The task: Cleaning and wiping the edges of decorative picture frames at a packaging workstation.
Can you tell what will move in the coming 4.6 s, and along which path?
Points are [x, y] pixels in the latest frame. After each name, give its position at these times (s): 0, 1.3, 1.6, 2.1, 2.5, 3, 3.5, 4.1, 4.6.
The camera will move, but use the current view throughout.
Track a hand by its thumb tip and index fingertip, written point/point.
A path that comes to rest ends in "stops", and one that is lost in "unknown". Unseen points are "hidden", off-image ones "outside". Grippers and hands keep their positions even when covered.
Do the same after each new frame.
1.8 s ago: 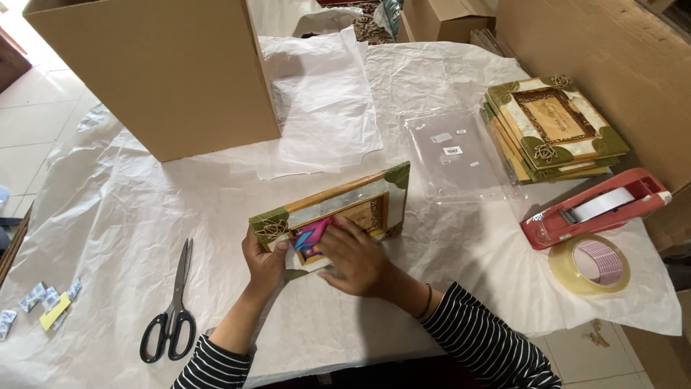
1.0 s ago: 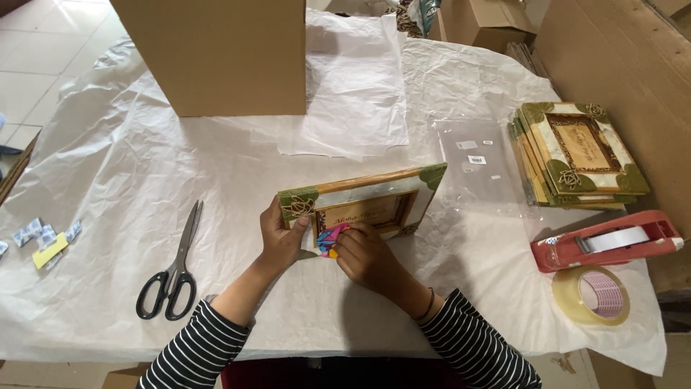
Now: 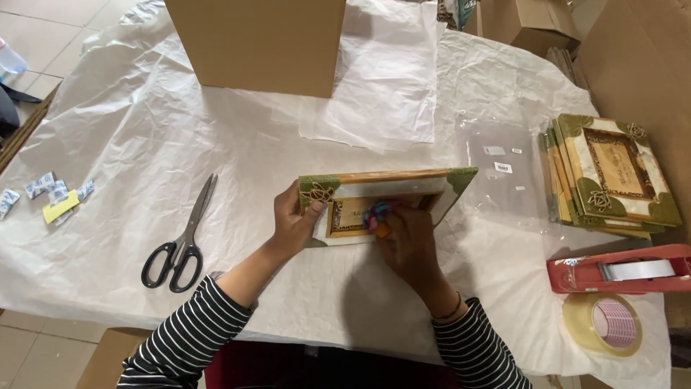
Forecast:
small multicolored cloth: [379, 217] [406, 210] [387, 217] [347, 232] [380, 226] [374, 229] [398, 220] [427, 195] [441, 193]
right hand: [379, 227]/[386, 219] [410, 216]/[413, 218] [387, 228]/[392, 228] [350, 250]/[350, 239] [388, 232]/[391, 232] [373, 240]/[381, 230] [402, 227]/[405, 226] [431, 205]/[433, 204] [430, 204]/[442, 205]

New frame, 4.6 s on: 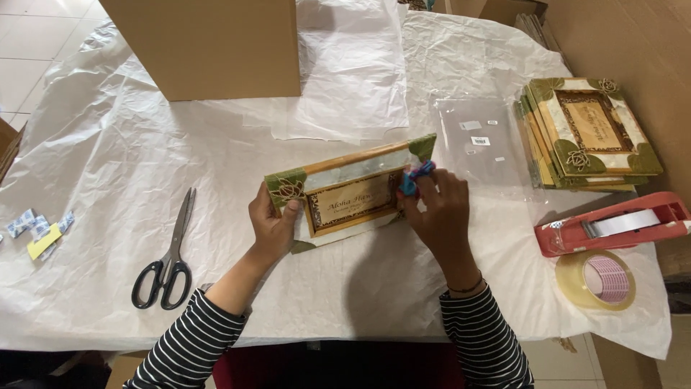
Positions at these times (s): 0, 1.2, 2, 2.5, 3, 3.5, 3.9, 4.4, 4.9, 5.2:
green and white decorative picture frame: [351, 194] [352, 196] [349, 195] [357, 205] stops
small multicolored cloth: [415, 178] [331, 237] [433, 184] [435, 188] stops
right hand: [406, 190]/[418, 190] [343, 239]/[343, 236] [447, 186]/[446, 184] [439, 184]/[432, 179] [439, 186]/[425, 196] [438, 185]/[424, 201] [442, 184]/[426, 199] [438, 184]/[425, 200] [430, 185]/[421, 202] [433, 185]/[427, 197]

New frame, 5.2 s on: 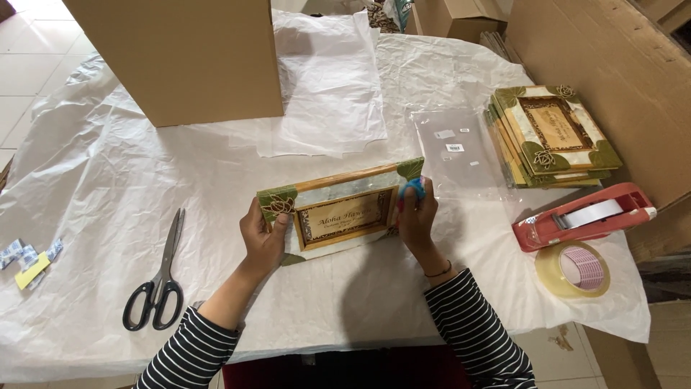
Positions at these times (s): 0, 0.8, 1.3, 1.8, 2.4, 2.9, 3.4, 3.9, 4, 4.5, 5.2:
green and white decorative picture frame: [341, 212] [351, 229] [354, 235] [356, 238] [355, 237] [352, 227] [352, 220] stops
small multicolored cloth: [411, 192] [440, 212] [448, 223] [450, 227] [449, 229] [442, 212] [449, 202] [433, 202] stops
left hand: [281, 211]/[283, 199] [297, 247]/[290, 221] [300, 260]/[295, 231] [301, 263]/[296, 234] [300, 262]/[295, 233] [296, 244]/[288, 218] [291, 233]/[284, 209] [294, 230]/[286, 205] [295, 230]/[286, 205] [303, 227]/[285, 203] [309, 224]/[285, 202]
right hand: [411, 185]/[407, 197] [445, 215]/[446, 200] [442, 227]/[444, 212] [460, 227]/[448, 219] [433, 230]/[442, 219] [433, 215]/[437, 201] [481, 213]/[455, 180] [451, 207]/[427, 198] [438, 204]/[424, 202] [437, 202]/[418, 204] [429, 202]/[419, 207]

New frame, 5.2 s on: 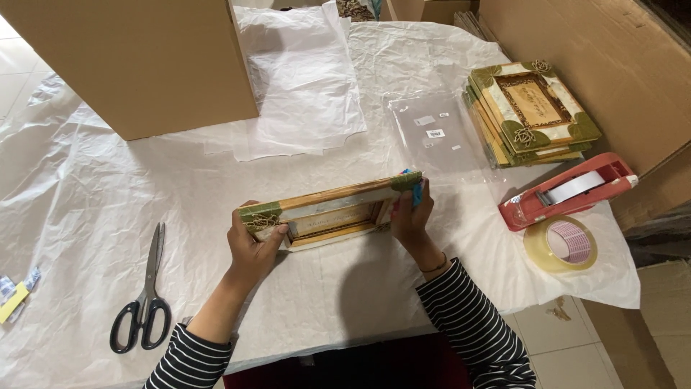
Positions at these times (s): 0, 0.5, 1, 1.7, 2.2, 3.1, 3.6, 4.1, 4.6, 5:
small multicolored cloth: [412, 188] [422, 182] [403, 183] [405, 178] [398, 179] [399, 180] [398, 182] [400, 181] [398, 180] [409, 178]
left hand: [289, 225]/[262, 205] [282, 215]/[261, 201] stops
right hand: [409, 191]/[400, 197] [447, 201]/[406, 185] [407, 180]/[399, 177] [404, 178]/[400, 171] [387, 182]/[389, 169] [396, 182]/[390, 185] [395, 182]/[390, 183] [401, 180]/[391, 188] [391, 181]/[390, 189] [412, 180]/[399, 188]

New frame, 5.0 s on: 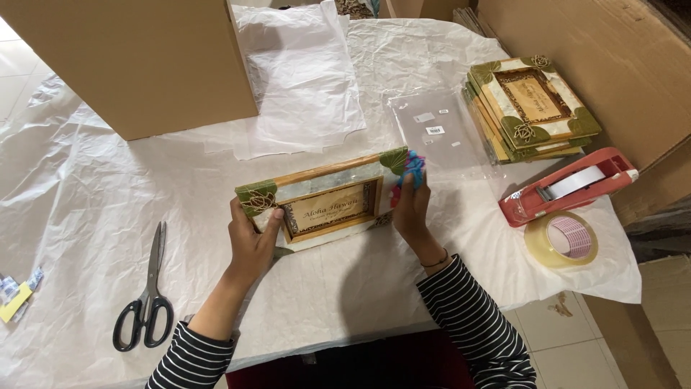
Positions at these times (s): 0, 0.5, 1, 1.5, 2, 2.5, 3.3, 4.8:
green and white decorative picture frame: [324, 201] [322, 201] [323, 202] [327, 205] [335, 209] [337, 209] [338, 206] [319, 213]
small multicolored cloth: [409, 174] [401, 173] [406, 173] [413, 178] [415, 185] [418, 186] [416, 187] [364, 216]
left hand: [280, 211]/[259, 195] [278, 210]/[259, 194] [279, 213]/[258, 197] [279, 217]/[258, 202] [283, 223]/[261, 205] [284, 225]/[263, 201] [287, 219]/[265, 196] [303, 218]/[269, 188]
right hand: [412, 176]/[399, 185] [395, 174]/[392, 183] [396, 178]/[401, 172] [415, 174]/[400, 187] [426, 176]/[401, 196] [413, 185]/[404, 188] [405, 186]/[400, 196] [373, 221]/[362, 210]

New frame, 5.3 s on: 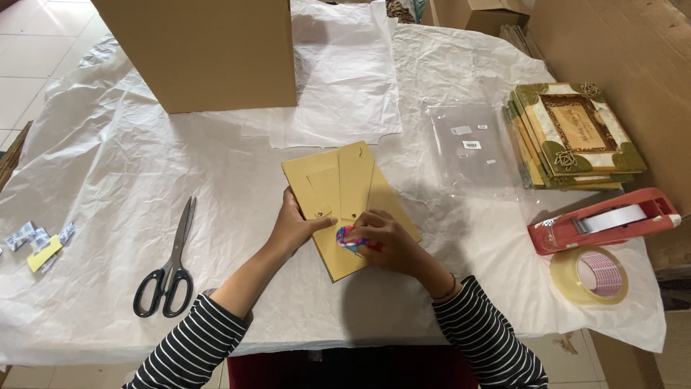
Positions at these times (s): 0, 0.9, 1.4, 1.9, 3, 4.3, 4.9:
small multicolored cloth: [351, 238] [359, 230] [380, 201] [367, 202] [362, 204] [366, 208] [353, 232]
left hand: [337, 223]/[298, 184] [335, 220]/[299, 184] [334, 220]/[298, 183] [333, 220]/[297, 183] [317, 202]/[298, 183] [334, 221]/[299, 183] [334, 227]/[299, 183]
right hand: [356, 246]/[348, 240] [363, 240]/[361, 237] [382, 210]/[377, 204] [377, 208]/[366, 206] [371, 213]/[359, 205] [377, 214]/[364, 211] [364, 238]/[352, 244]

